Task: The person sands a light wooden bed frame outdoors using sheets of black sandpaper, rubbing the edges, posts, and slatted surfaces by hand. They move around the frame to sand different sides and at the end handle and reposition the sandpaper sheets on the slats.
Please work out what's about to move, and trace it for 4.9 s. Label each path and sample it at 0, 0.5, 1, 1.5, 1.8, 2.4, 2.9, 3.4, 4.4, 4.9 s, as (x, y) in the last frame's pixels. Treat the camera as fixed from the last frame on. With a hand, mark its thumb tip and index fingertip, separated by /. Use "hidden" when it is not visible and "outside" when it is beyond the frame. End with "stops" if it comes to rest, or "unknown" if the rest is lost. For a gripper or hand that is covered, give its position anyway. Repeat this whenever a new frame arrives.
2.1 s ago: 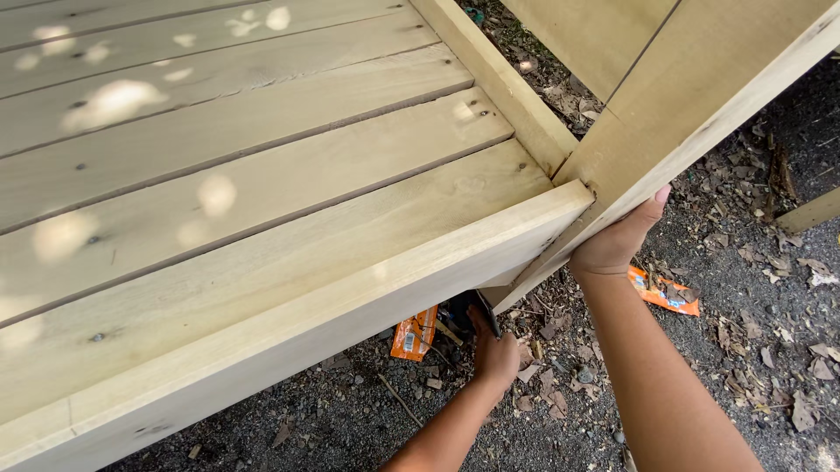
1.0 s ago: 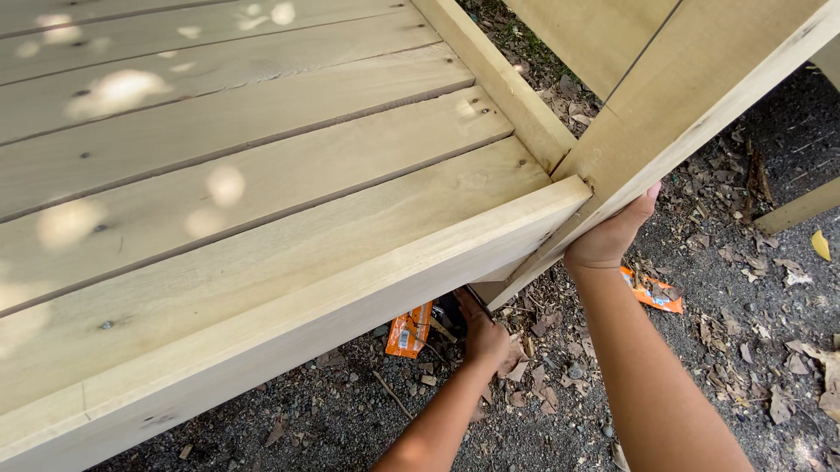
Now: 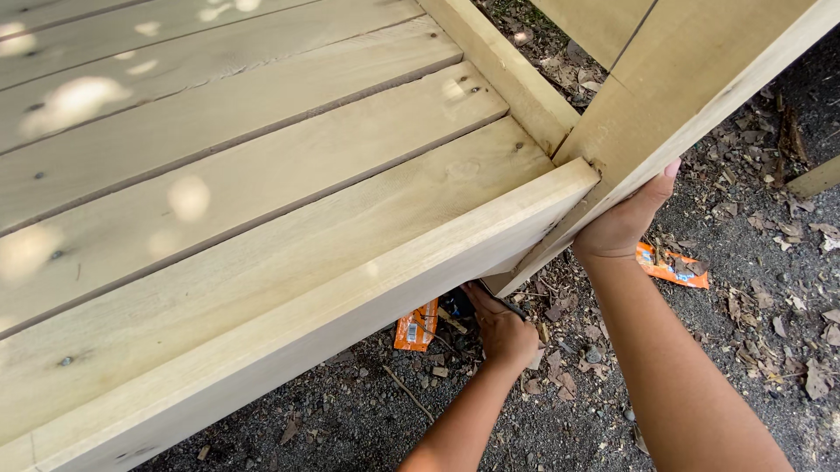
folded black sandpaper sheet: (491, 295) (488, 296) (478, 282) (483, 294) (477, 291) (472, 304) (496, 295) (485, 286) (495, 297) (554, 331)
left hand: (520, 323)/(465, 281) (505, 325)/(461, 277) (485, 296)/(493, 268) (505, 321)/(467, 269) (511, 320)/(459, 281) (516, 309)/(457, 291) (509, 313)/(479, 267) (509, 303)/(474, 259) (500, 334)/(486, 276) (527, 337)/(523, 311)
right hand: (678, 166)/(642, 122) (675, 167)/(641, 127) (652, 165)/(613, 124) (664, 163)/(628, 119) (671, 167)/(632, 120) (666, 171)/(623, 128) (662, 169)/(616, 129) (583, 201)/(565, 185) (573, 204)/(556, 187) (619, 365)/(552, 316)

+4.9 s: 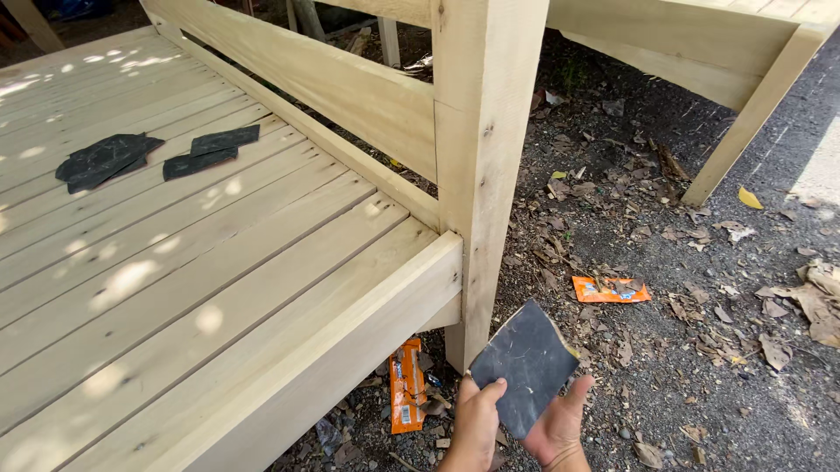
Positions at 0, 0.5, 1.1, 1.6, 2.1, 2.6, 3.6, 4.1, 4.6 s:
folded black sandpaper sheet: (524, 367) (481, 323) (509, 319) (490, 330) (496, 339) (484, 356) (495, 330) (491, 305) (482, 313)
left hand: (501, 379)/(494, 358) (447, 342)/(438, 324) (449, 325)/(438, 317) (459, 324)/(448, 316) (461, 320)/(453, 313) (451, 330)/(440, 321) (445, 329)/(432, 316) (427, 330)/(436, 326) (442, 367)/(435, 372)
right hand: (584, 379)/(519, 356) (472, 332)/(463, 315) (496, 321)/(456, 314) (482, 329)/(447, 318) (490, 339)/(461, 331) (479, 351)/(459, 348) (482, 329)/(453, 314) (479, 308)/(459, 295) (470, 310)/(464, 303)

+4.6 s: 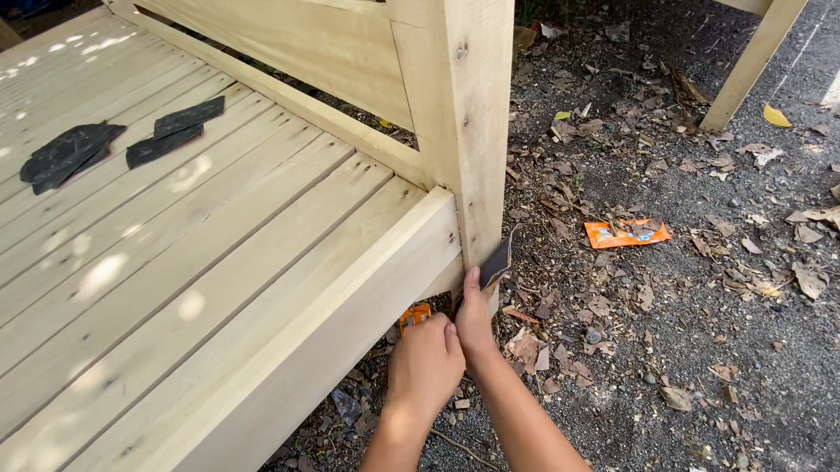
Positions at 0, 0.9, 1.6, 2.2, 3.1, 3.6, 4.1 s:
folded black sandpaper sheet: (491, 266) outside (476, 180) (394, 217) outside outside outside
left hand: (452, 326)/(446, 332) (344, 258)/(304, 216) (284, 290)/(244, 244) outside/(37, 449) outside outside outside
right hand: (476, 265)/(471, 259) outside (445, 247)/(422, 196) (371, 259)/(349, 230) outside outside outside

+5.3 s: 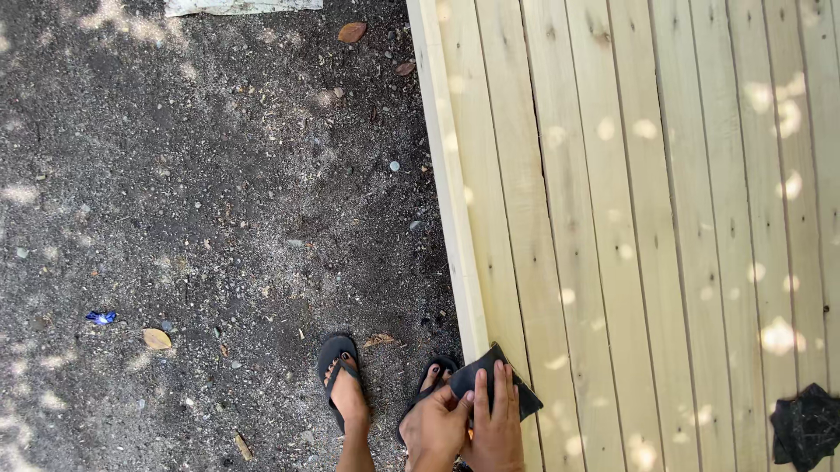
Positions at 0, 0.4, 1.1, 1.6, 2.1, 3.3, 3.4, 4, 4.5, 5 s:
folded black sandpaper sheet: (495, 385) (480, 328) (482, 321) (471, 260) (492, 430) (464, 241) (475, 308) (462, 227) (488, 398) (478, 381)
left hand: (474, 391)/(474, 381) (460, 341)/(443, 327) (412, 313)/(404, 301) (421, 325)/(413, 311) (419, 314)/(414, 302) (413, 313)/(411, 300) (410, 311)/(408, 298) (433, 317)/(429, 304) (437, 329)/(434, 317) (434, 327)/(434, 314)
right hand: (461, 412)/(484, 371) (469, 341)/(498, 308) (468, 334)/(494, 298) (459, 276)/(483, 240) (483, 449)/(510, 406) (452, 252)/(477, 212) (460, 318)/(485, 278) (451, 238)/(474, 191) (476, 405)/(496, 372) (469, 379)/(489, 343)

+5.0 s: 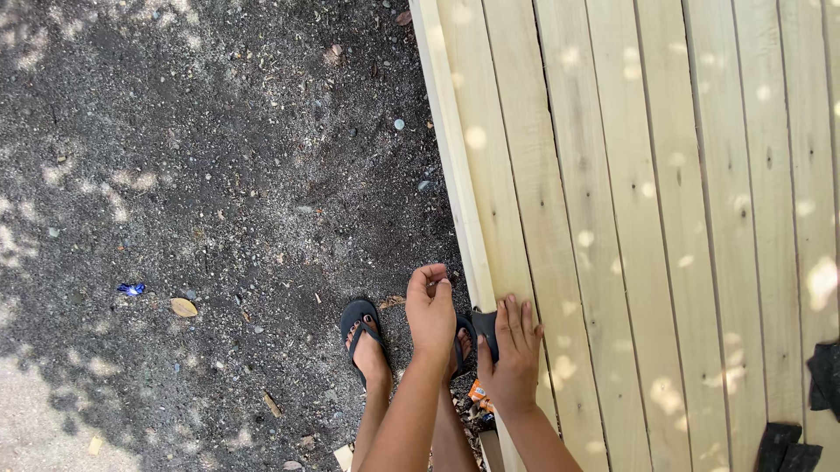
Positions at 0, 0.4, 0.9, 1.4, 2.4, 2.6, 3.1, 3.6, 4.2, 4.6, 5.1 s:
folded black sandpaper sheet: (492, 333) (486, 309) (481, 303) (485, 321) (478, 273) (476, 275) (480, 293) (472, 295) (508, 295) (474, 292) (510, 294)
left hand: (445, 281)/(445, 269) (474, 256)/(464, 258) (476, 257)/(454, 252) (474, 259)/(457, 261) (473, 219)/(454, 227) (472, 222)/(452, 228) (473, 224)/(453, 231) (475, 221)/(456, 229) (476, 217)/(457, 222) stops
right hand: (483, 331)/(502, 294) (475, 314)/(494, 274) (472, 309)/(491, 267) (455, 316)/(478, 271) (478, 285)/(486, 257) (477, 286)/(482, 260) (453, 318)/(489, 266) (453, 326)/(497, 275) (512, 311)/(539, 261) (440, 307)/(500, 260) (502, 318)/(558, 264)

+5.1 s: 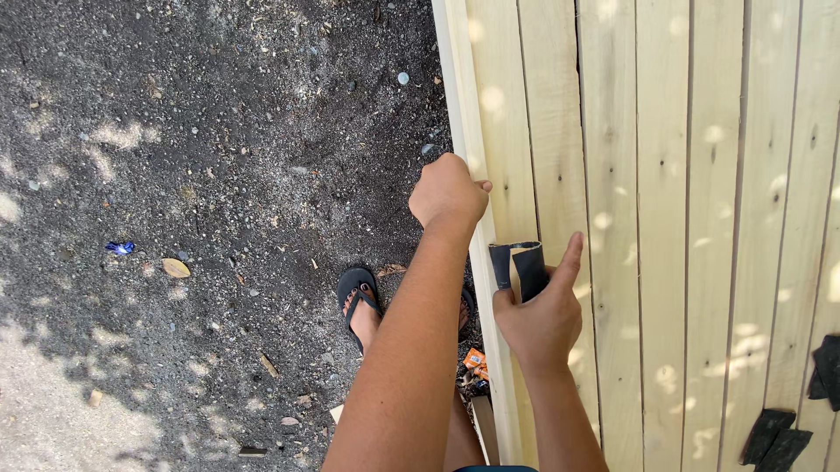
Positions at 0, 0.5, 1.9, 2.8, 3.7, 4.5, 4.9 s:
folded black sandpaper sheet: (517, 270) (495, 261) (511, 264) (508, 256) (511, 244) (522, 282) (526, 352)
right hand: (506, 295)/(572, 241) (498, 282)/(517, 244) (487, 285)/(498, 237) (484, 271)/(497, 227) (478, 267)/(498, 226) (497, 308)/(510, 258) (498, 367)/(517, 317)

